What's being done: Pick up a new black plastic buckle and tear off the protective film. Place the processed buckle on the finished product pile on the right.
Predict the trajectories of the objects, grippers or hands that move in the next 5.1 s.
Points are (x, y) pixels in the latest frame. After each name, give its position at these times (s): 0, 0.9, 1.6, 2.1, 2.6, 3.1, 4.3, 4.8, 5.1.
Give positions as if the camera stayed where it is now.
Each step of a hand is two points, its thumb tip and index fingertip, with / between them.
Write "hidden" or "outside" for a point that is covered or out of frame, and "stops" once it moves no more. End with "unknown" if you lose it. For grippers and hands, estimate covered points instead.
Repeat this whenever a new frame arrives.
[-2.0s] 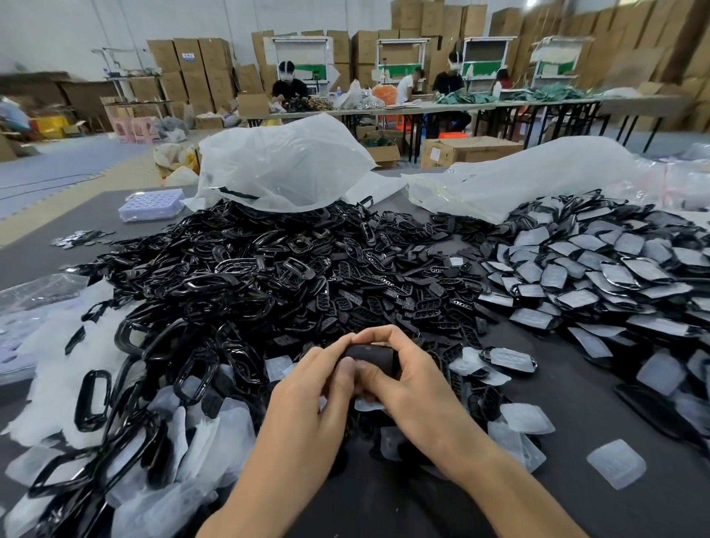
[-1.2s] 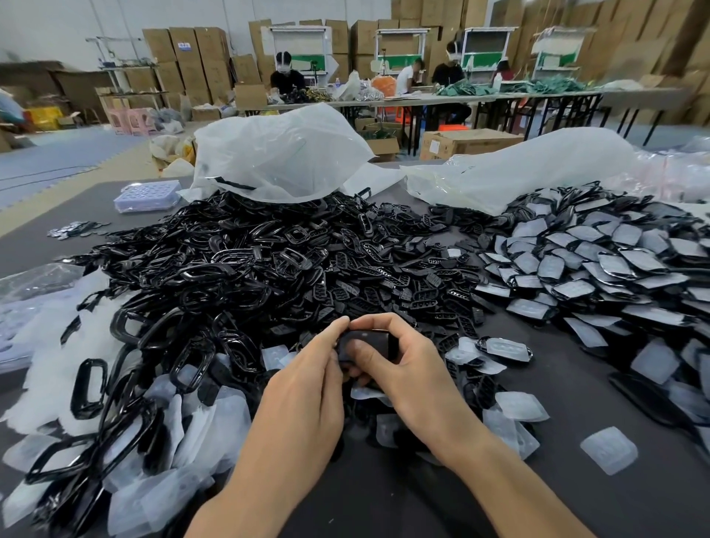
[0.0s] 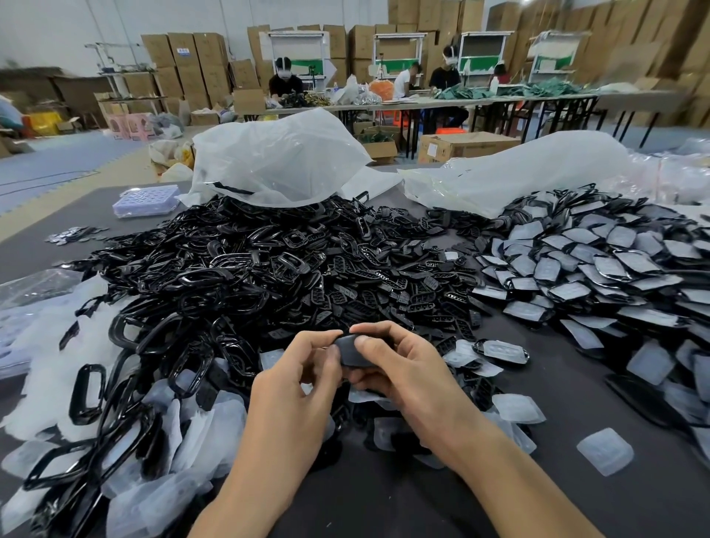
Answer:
black plastic buckle: (357, 351) (384, 353) (375, 359) (346, 344) (347, 351) (389, 318) hidden hidden hidden
small black button insert: hidden hidden hidden hidden hidden hidden hidden (269, 327) (106, 412)
left hand: (334, 354)/(348, 342) (358, 381)/(382, 354) (346, 357)/(351, 334) (325, 347)/(331, 344) (324, 351)/(347, 342) (331, 354)/(346, 332) (334, 381)/(343, 366) (262, 342)/(272, 335) (99, 431)/(103, 424)
right hand: (352, 339)/(343, 333) (368, 331)/(387, 340) (353, 335)/(364, 341) (358, 342)/(345, 330) (357, 346)/(349, 337) (406, 317)/(401, 313) (370, 348)/(367, 350) (335, 369)/(337, 337) (192, 438)/(209, 363)

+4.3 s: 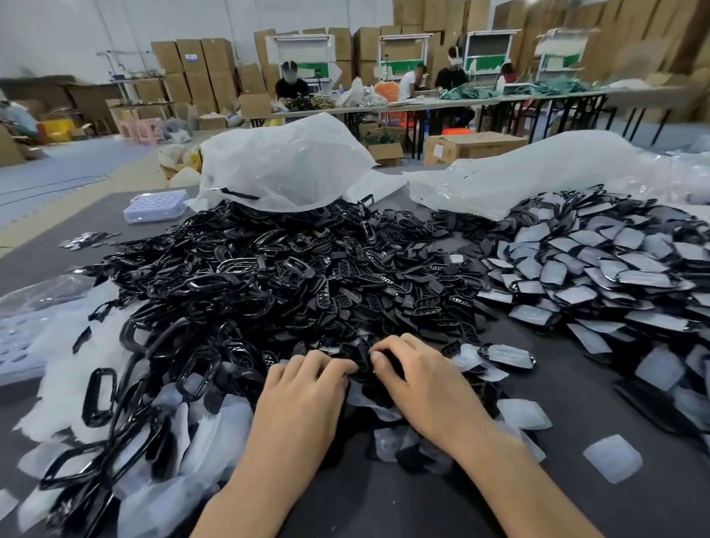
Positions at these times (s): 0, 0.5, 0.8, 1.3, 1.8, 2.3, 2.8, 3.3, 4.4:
black plastic buckle: hidden hidden hidden hidden (305, 342) (306, 321) (278, 352) (287, 360) (272, 356)
small black button insert: hidden (273, 333) (117, 415) (251, 350) (245, 331) (259, 339) (264, 346) hidden hidden
left hand: (338, 386)/(347, 371) (266, 347)/(276, 341) (110, 434)/(114, 427) (241, 362)/(255, 355) (235, 342)/(256, 352) (245, 347)/(256, 320) (253, 347)/(262, 331) (267, 357)/(280, 347) (272, 356)/(276, 346)
right hand: (374, 353)/(371, 355) (338, 374)/(341, 342) (199, 441)/(216, 368) (259, 378)/(242, 370) (314, 328)/(304, 356) (322, 324)/(292, 338) (296, 357)/(291, 370) (303, 373)/(279, 380) (296, 343)/(286, 328)

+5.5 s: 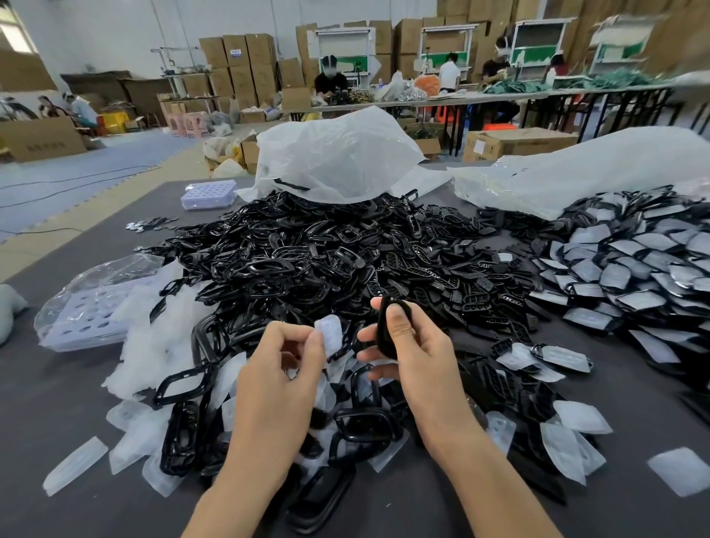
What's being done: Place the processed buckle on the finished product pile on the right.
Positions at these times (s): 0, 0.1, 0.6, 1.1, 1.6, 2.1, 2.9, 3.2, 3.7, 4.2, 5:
black plastic buckle: (390, 326) (383, 328) (376, 326) (354, 331) (335, 341) (357, 341) (352, 339) (356, 344) (359, 364) (376, 343) (355, 344)
translucent protective film: (328, 335) (330, 338) (354, 354) (358, 356) (330, 342) (352, 341) (346, 340) (347, 345) (356, 367) (376, 345) (348, 345)
left hand: (318, 336)/(320, 342) (315, 335)/(316, 329) (338, 346)/(350, 337) (340, 346)/(345, 342) (321, 334)/(320, 324) (335, 344)/(337, 341) (323, 343)/(334, 337) (331, 347)/(343, 336) (337, 354)/(360, 340) (370, 390)/(396, 370) (331, 343)/(340, 342)
right hand: (390, 303)/(368, 301) (381, 307)/(360, 305) (377, 324)/(364, 302) (356, 329)/(360, 322) (345, 328)/(338, 328) (341, 344)/(343, 326) (361, 331)/(342, 327) (350, 333)/(342, 328) (345, 352)/(350, 351) (367, 329)/(389, 342) (350, 333)/(337, 326)

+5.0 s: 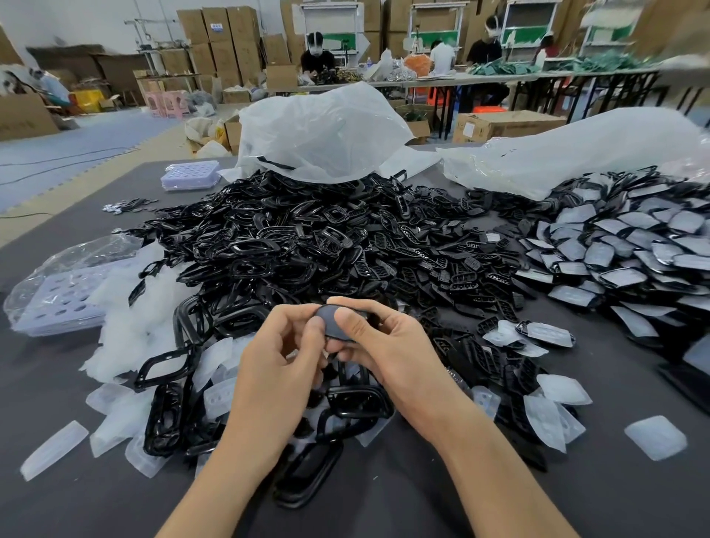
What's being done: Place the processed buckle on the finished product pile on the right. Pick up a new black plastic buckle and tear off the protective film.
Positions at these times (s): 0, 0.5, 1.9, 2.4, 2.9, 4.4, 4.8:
black plastic buckle: (342, 322) (338, 322) (353, 319) (353, 324) (682, 251) hidden hidden
translucent protective film: (335, 323) (334, 323) (348, 319) (350, 324) hidden hidden hidden
black plastic buckle: hidden hidden hidden hidden hidden (406, 336) (392, 308)
left hand: (317, 321)/(327, 320) (309, 323)/(329, 316) (330, 346)/(321, 328) (336, 351)/(340, 319) (352, 355)/(360, 334) (319, 323)/(327, 313) (298, 309)/(309, 294)
right hand: (336, 311)/(323, 304) (351, 316)/(336, 305) (366, 314)/(356, 303) (366, 319)/(359, 314) (660, 238)/(698, 219) (386, 322)/(396, 327) (403, 293)/(404, 306)

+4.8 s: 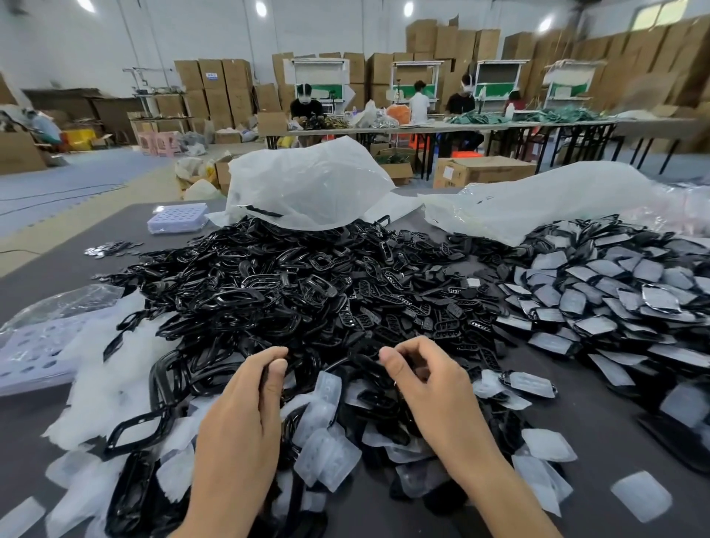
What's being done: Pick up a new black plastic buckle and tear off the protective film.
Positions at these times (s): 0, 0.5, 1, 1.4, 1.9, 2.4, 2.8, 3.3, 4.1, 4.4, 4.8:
black plastic buckle: (375, 364) (398, 338) (400, 339) (376, 345) (355, 357) (345, 374) (397, 344) (399, 344) (396, 345) (391, 348) (386, 352)
translucent protective film: hidden hidden hidden hidden hidden hidden hidden hidden (329, 404) (317, 406) (308, 382)
left hand: (279, 369)/(291, 351) (296, 394)/(293, 366) (347, 395)/(345, 389) (318, 363)/(341, 348) (331, 367)/(337, 363) (332, 375)/(336, 359) (347, 398)/(343, 396) (330, 395)/(333, 401) (321, 378)/(328, 368) (311, 382)/(316, 374) (297, 360)/(301, 357)
right hand: (385, 349)/(387, 361) (420, 332)/(402, 329) (419, 334)/(401, 348) (397, 341)/(379, 352) (377, 355)/(358, 351) (362, 365)/(341, 356) (403, 339)/(396, 337) (404, 339)/(399, 334) (400, 340)/(395, 335) (395, 342)/(391, 339) (392, 346)/(386, 344)

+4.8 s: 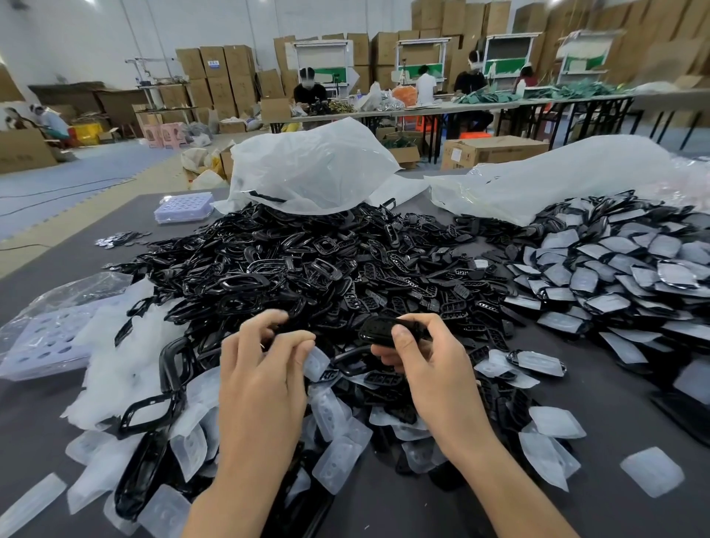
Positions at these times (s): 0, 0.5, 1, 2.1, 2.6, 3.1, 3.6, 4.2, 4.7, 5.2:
black plastic buckle: (390, 332) (386, 330) (383, 329) (369, 353) (377, 351) (369, 355) (370, 354) (366, 352) (381, 360) (393, 359)
translucent protective film: (314, 363) (331, 346) (378, 367) (362, 353) (372, 352) (362, 356) (364, 354) (361, 353) (375, 362) (392, 361)
left hand: (302, 341)/(306, 338) (308, 332)/(316, 325) (361, 359)/(376, 352) (344, 353)/(357, 347) (345, 367)/(368, 333) (342, 366)/(369, 341) (353, 361)/(368, 352) (344, 356)/(364, 342) (355, 366)/(378, 339) (364, 370)/(383, 343)
right hand: (397, 326)/(391, 323) (395, 325)/(392, 324) (395, 328)/(391, 325) (366, 342)/(358, 346) (354, 353)/(365, 352) (366, 353)/(354, 348) (363, 349)/(355, 348) (375, 341)/(357, 343) (364, 359)/(356, 347) (383, 338)/(365, 332)

